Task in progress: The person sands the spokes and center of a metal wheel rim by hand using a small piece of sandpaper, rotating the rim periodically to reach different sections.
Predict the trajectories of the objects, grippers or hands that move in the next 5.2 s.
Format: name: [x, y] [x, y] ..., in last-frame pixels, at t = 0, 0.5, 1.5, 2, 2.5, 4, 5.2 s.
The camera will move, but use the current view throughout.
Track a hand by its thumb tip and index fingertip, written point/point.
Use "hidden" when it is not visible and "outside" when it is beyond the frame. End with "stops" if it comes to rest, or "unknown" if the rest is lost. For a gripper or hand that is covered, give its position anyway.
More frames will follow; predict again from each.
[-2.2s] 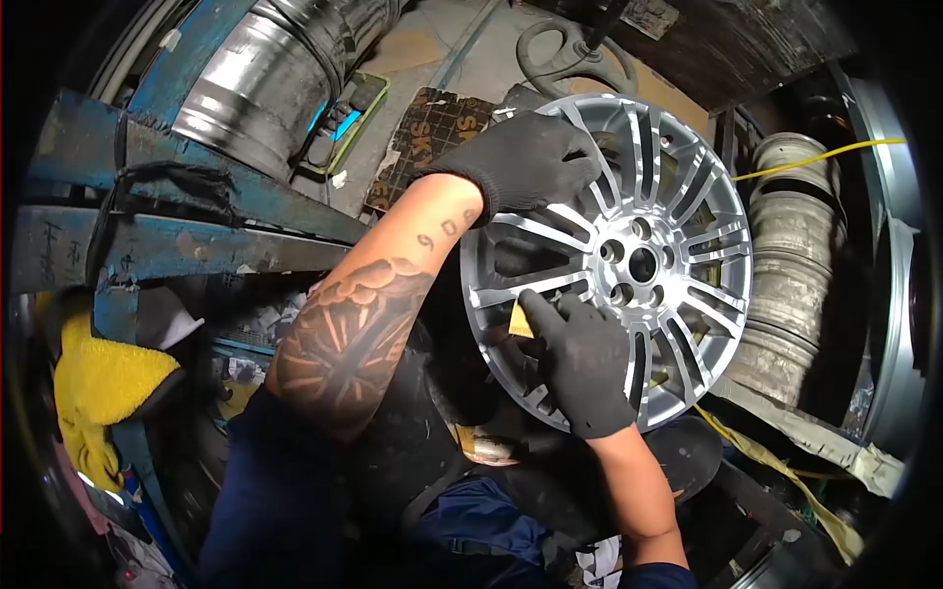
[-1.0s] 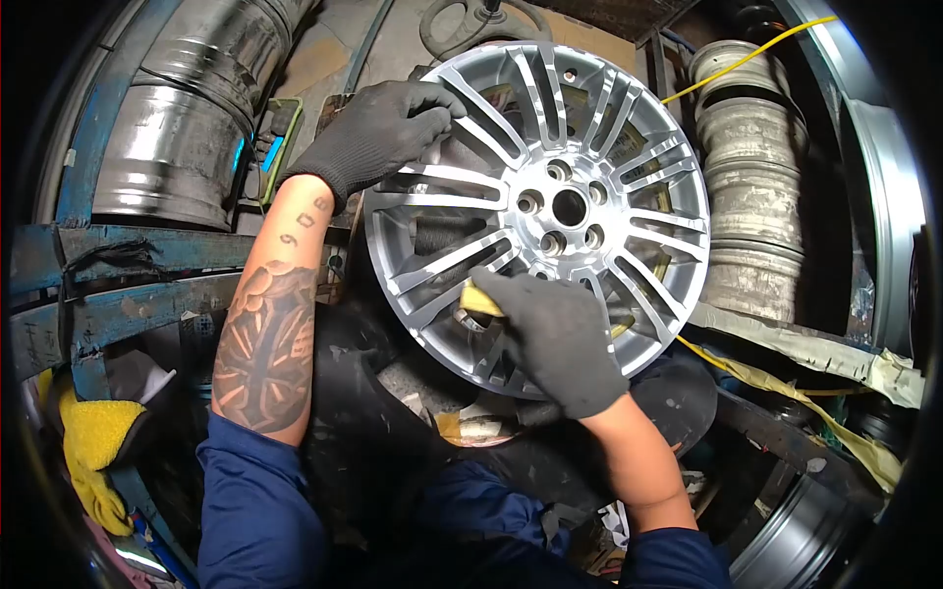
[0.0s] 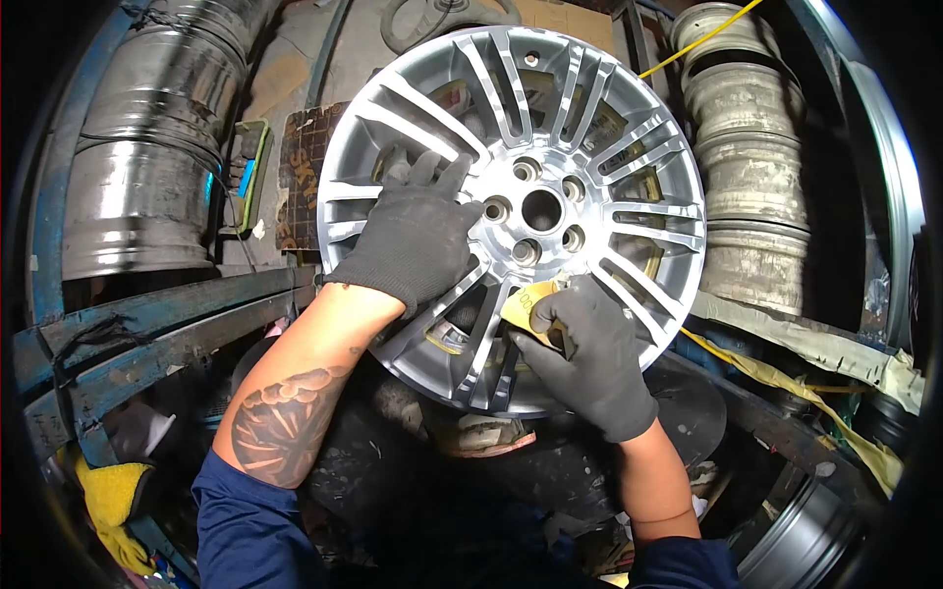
small yellow and grey sandpaper piece: [528, 309] [681, 265] [560, 193] [489, 202] [482, 205] [673, 303] [651, 300]
left hand: [461, 239]/[471, 207] [451, 230]/[468, 198] [637, 288]/[629, 272] [663, 356]/[647, 351] [647, 390]/[635, 385] [319, 189]/[323, 169] [336, 148]/[335, 166]
right hand: [522, 341]/[542, 319] [677, 285]/[680, 261] [558, 232]/[572, 212] [506, 232]/[481, 208] [506, 225]/[483, 211] [673, 314]/[658, 328] [653, 314]/[635, 311]

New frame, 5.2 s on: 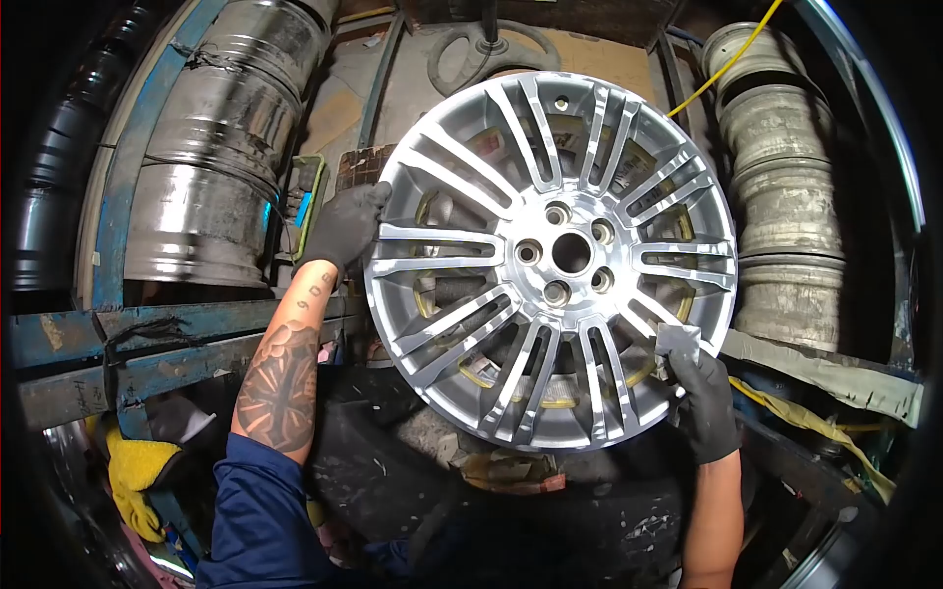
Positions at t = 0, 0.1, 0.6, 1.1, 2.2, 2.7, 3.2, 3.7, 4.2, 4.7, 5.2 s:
silver multi-spoke wheel rim: [561, 256] [562, 256] [562, 257] [565, 257] [563, 255] [561, 256] [562, 261] [548, 278] [544, 278] [544, 277] [550, 273]
small yellow and grey sandpaper piece: [676, 340] [678, 342] [675, 340] [679, 331] [728, 313] [731, 300] [740, 280] [502, 364] [484, 350] [478, 358] [439, 400]
left hand: [382, 191]/[382, 206] [386, 194]/[381, 208] [390, 204]/[388, 192] [375, 173]/[368, 142] [369, 161]/[398, 158] [384, 140]/[411, 142] [395, 164]/[410, 172] [408, 215]/[405, 194] [414, 185]/[417, 181] [415, 181]/[416, 184] [435, 184]/[434, 177]
right hand: [677, 354]/[660, 351] [678, 354]/[662, 348] [673, 357]/[660, 344] [678, 342]/[662, 333] [717, 347]/[721, 307] [731, 314]/[717, 293] [737, 281]/[725, 262] [531, 385]/[485, 353] [519, 370]/[471, 335] [509, 382]/[469, 345] [476, 418]/[440, 380]

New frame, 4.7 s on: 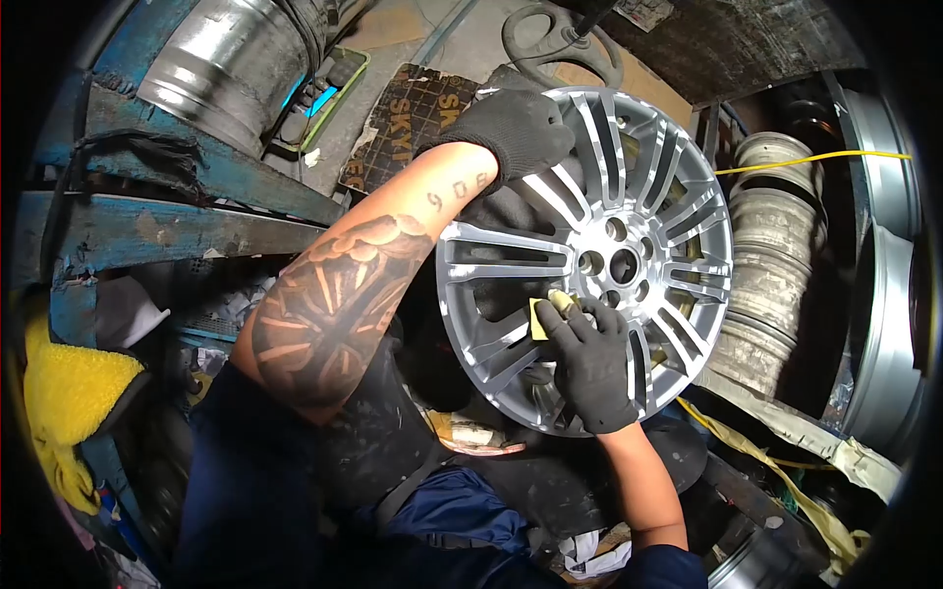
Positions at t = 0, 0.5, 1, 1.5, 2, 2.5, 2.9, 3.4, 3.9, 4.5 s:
small yellow and grey sandpaper piece: [541, 318] [493, 351] [487, 356] [544, 315] [531, 328] [496, 349] [485, 349] [534, 321] [504, 347] [534, 339]
left hand: [566, 135]/[549, 135] [579, 147]/[566, 138] [589, 157]/[566, 148] [585, 168]/[564, 155] [578, 193]/[570, 169] [496, 12]/[490, 15] outside [553, 13]/[540, 24] [575, 9]/outside [515, 14]/[516, 16]
right hand: [559, 348]/[542, 303] [521, 377]/[505, 330] [501, 379]/[491, 338] [552, 349]/[549, 302] [538, 357]/[540, 314] [517, 375]/[507, 331] [513, 378]/[502, 333] [542, 350]/[546, 301] [517, 373]/[516, 331] [541, 365]/[538, 324]

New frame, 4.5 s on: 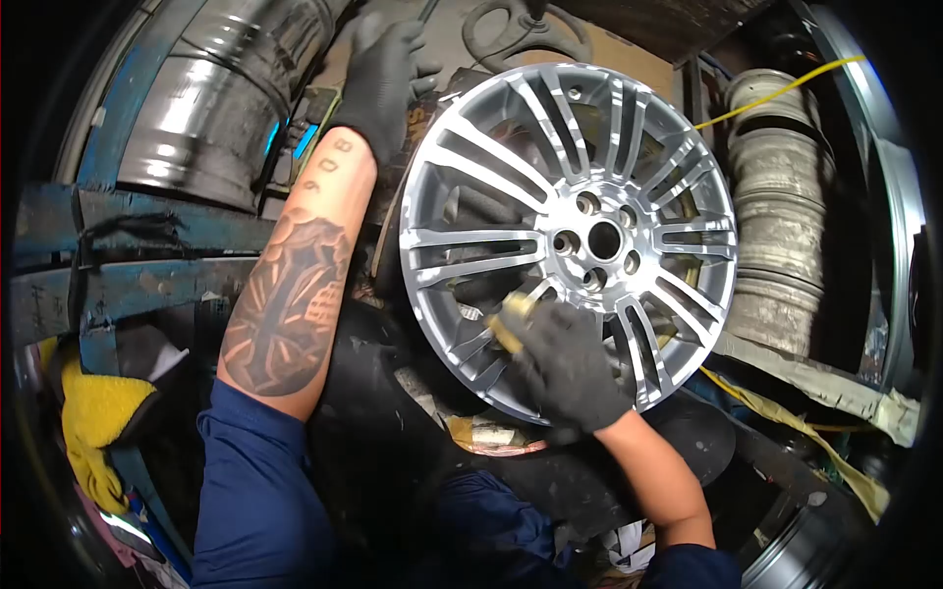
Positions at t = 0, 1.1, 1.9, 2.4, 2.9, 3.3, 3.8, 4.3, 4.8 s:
small yellow and grey sandpaper piece: [505, 330] [586, 346] [651, 311] [645, 288] [656, 298] [668, 327] [647, 292] [576, 276] [516, 318]
left hand: [408, 23]/[418, 24] [473, 61]/[494, 69] [440, 5]/[447, 1] [603, 239]/[601, 237] [658, 259]/[630, 272] [677, 306]/[656, 311] [634, 285]/[620, 273] [562, 165]/[552, 169] [545, 127]/[532, 139]
right hand: [519, 355]/[505, 314] [595, 360]/[586, 324] [653, 329]/[650, 296] [662, 286]/[650, 296] [665, 309]/[637, 304] [643, 342]/[631, 329] [618, 312]/[640, 305] [574, 294]/[577, 267] [520, 337]/[511, 303]

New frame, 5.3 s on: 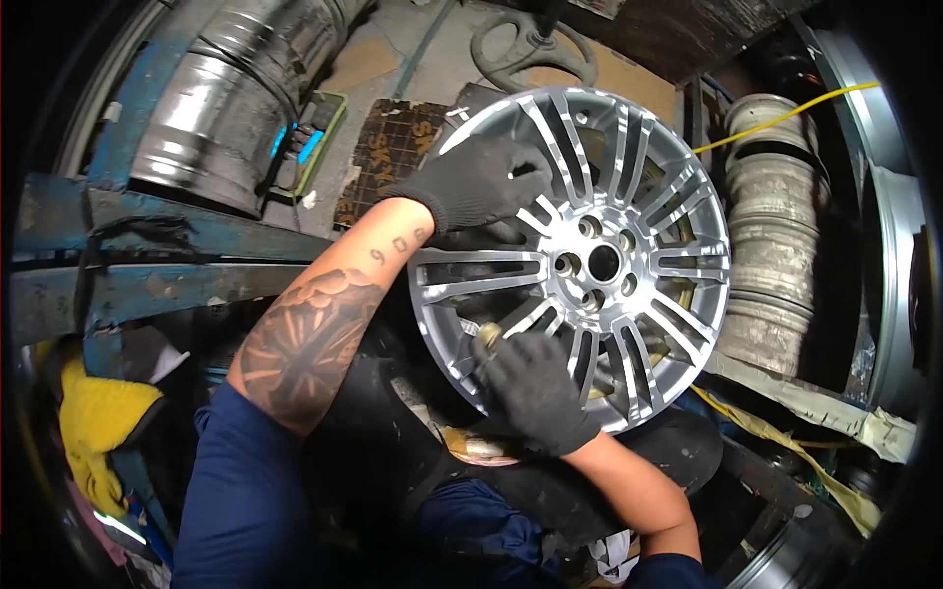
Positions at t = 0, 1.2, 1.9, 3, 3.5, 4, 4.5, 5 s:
small yellow and grey sandpaper piece: [483, 353] [474, 337] [526, 321] [518, 327] [730, 320] [708, 361] [692, 350] [734, 299]
left hand: [550, 181]/[540, 175] [578, 198]/[574, 183] [588, 155]/[586, 157] [518, 91]/[535, 105] [524, 119]/[522, 114] [474, 146]/[495, 132] [493, 104]/[499, 106] [461, 146]/[468, 162]
right hand: [490, 380]/[480, 340] [494, 384]/[478, 353] [526, 354]/[520, 320] [519, 357]/[518, 330] [741, 324]/[733, 309] [726, 353]/[709, 355] [712, 339]/[691, 342] [750, 290]/[735, 287]

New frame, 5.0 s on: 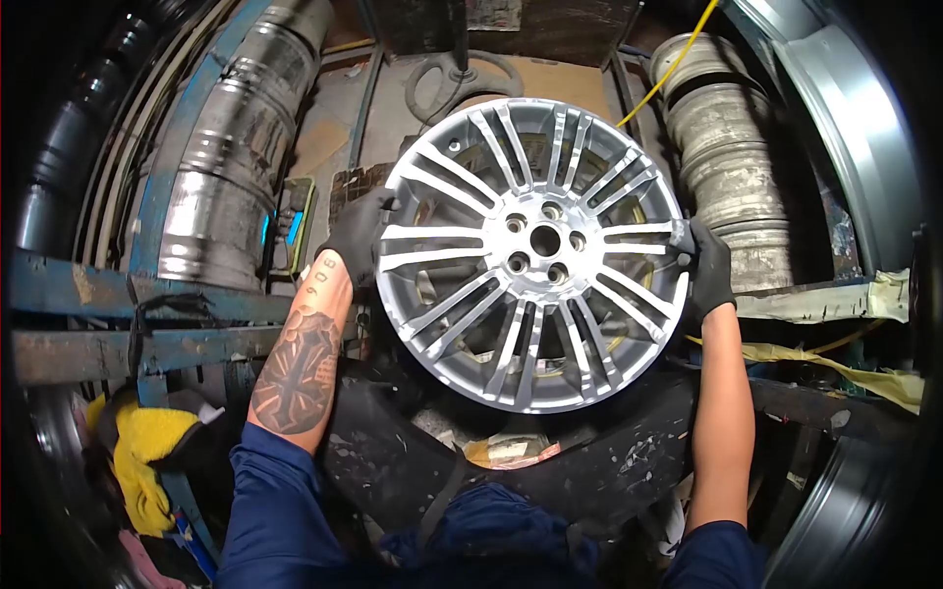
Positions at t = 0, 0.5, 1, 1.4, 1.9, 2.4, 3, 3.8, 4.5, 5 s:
silver multi-spoke wheel rim: [538, 247] [526, 249] [524, 246] [507, 248] [479, 253] [490, 249] [506, 245] stops
small yellow and grey sandpaper piece: [682, 236] [607, 251] [577, 268] [489, 310] [447, 323] [434, 344] [443, 334] [456, 322] [471, 309] [476, 305]
left hand: [388, 194]/[399, 204] [487, 335]/[482, 292] [453, 367]/[449, 318] [459, 337]/[455, 315] [427, 262]/[427, 252] [415, 243]/[406, 227] [423, 244]/[411, 223] [426, 253]/[415, 234] [428, 249]/[417, 231] [428, 261]/[419, 237]
right hand: [694, 221]/[678, 224] [608, 258]/[605, 240] [559, 284]/[574, 269] [511, 329]/[487, 300] [468, 353]/[450, 314] [457, 377]/[424, 341] [464, 368]/[435, 330] [477, 347]/[456, 313] [486, 340]/[476, 298] [499, 340]/[479, 294]

